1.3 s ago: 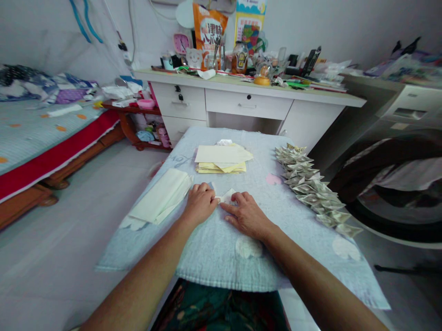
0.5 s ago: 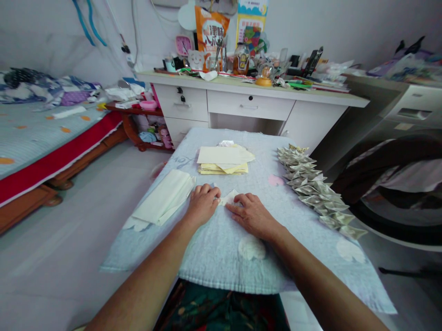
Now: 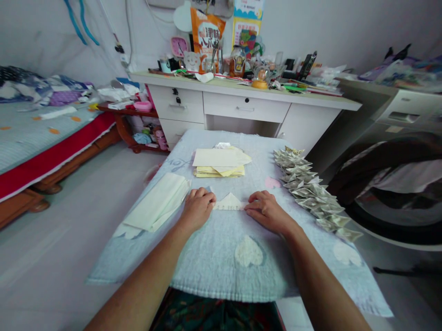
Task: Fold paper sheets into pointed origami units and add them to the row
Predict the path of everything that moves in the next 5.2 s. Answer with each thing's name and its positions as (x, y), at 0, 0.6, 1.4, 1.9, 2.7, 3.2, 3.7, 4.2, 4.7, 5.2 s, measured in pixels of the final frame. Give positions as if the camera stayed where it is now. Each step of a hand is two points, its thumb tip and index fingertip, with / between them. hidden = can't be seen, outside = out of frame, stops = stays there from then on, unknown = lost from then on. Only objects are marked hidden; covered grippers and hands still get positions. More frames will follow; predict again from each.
folded cream paper sheet: (230, 202) (226, 198) (230, 201) (231, 202) (230, 204) (232, 205) (235, 207) (236, 208) (239, 212) (234, 221)
left hand: (212, 203)/(214, 204) (214, 200)/(214, 196) (228, 211)/(228, 200) (237, 219)/(231, 205) (234, 216)/(230, 200) (231, 214)/(230, 199) (227, 216)/(232, 199) (231, 218)/(234, 198) (229, 210)/(234, 195) (232, 203)/(236, 209)
right hand: (248, 211)/(244, 211) (236, 204)/(233, 206) (233, 205)/(237, 203) (233, 209)/(235, 208) (232, 211)/(235, 210) (234, 210)/(235, 208) (240, 208)/(238, 203) (239, 208)/(239, 203) (237, 209)/(235, 204) (229, 215)/(229, 207)

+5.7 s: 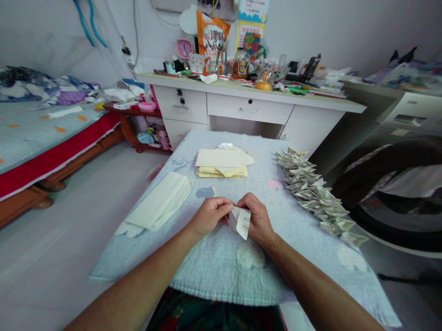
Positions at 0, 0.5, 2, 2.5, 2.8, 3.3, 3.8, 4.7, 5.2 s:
folded cream paper sheet: (240, 221) (232, 216) (234, 207) (237, 204) (236, 203) (238, 204) (238, 205) (232, 210) (234, 205)
left hand: (235, 206)/(237, 210) (229, 202)/(229, 206) (231, 205)/(229, 193) (230, 213)/(231, 213) (230, 214)/(232, 213) (233, 216)/(233, 215) (234, 217)/(233, 216) (229, 207)/(229, 205) (230, 208)/(235, 203)
right hand: (235, 213)/(238, 213) (240, 207)/(236, 213) (241, 200)/(242, 211) (237, 210)/(239, 207) (237, 211)/(241, 206) (235, 215)/(239, 196) (232, 219)/(236, 192) (242, 217)/(240, 205) (243, 208)/(242, 209)

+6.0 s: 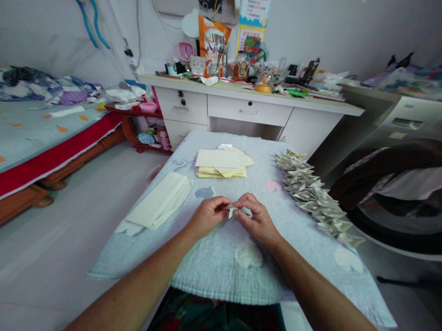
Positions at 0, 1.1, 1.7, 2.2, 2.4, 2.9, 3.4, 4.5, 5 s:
folded cream paper sheet: (231, 211) (228, 212) (226, 214) (225, 213) (227, 216) (226, 218) (224, 218) (229, 221) (231, 220)
left hand: (230, 213)/(234, 210) (232, 208)/(230, 207) (228, 208)/(224, 209) (227, 206)/(225, 208) (229, 206)/(227, 205) (230, 208)/(226, 208) (226, 203)/(227, 207) (233, 213)/(229, 205) (233, 211)/(231, 214)
right hand: (236, 213)/(233, 209) (233, 212)/(234, 213) (233, 213)/(234, 214) (232, 215)/(233, 213) (234, 208)/(234, 205) (230, 212)/(230, 217) (229, 213)/(230, 218) (232, 209)/(233, 212) (235, 207)/(237, 212)

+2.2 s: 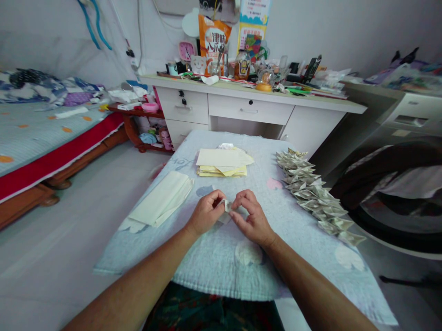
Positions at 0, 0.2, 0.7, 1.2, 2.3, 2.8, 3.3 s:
folded cream paper sheet: (226, 211) (227, 214) (227, 216) (225, 216) (229, 219) stops
left hand: (228, 205)/(226, 206) (230, 205)/(228, 204) (231, 207)/(227, 206) (227, 201)/(228, 206) (233, 211)/(230, 203) (233, 210)/(231, 212) (234, 211)/(232, 213)

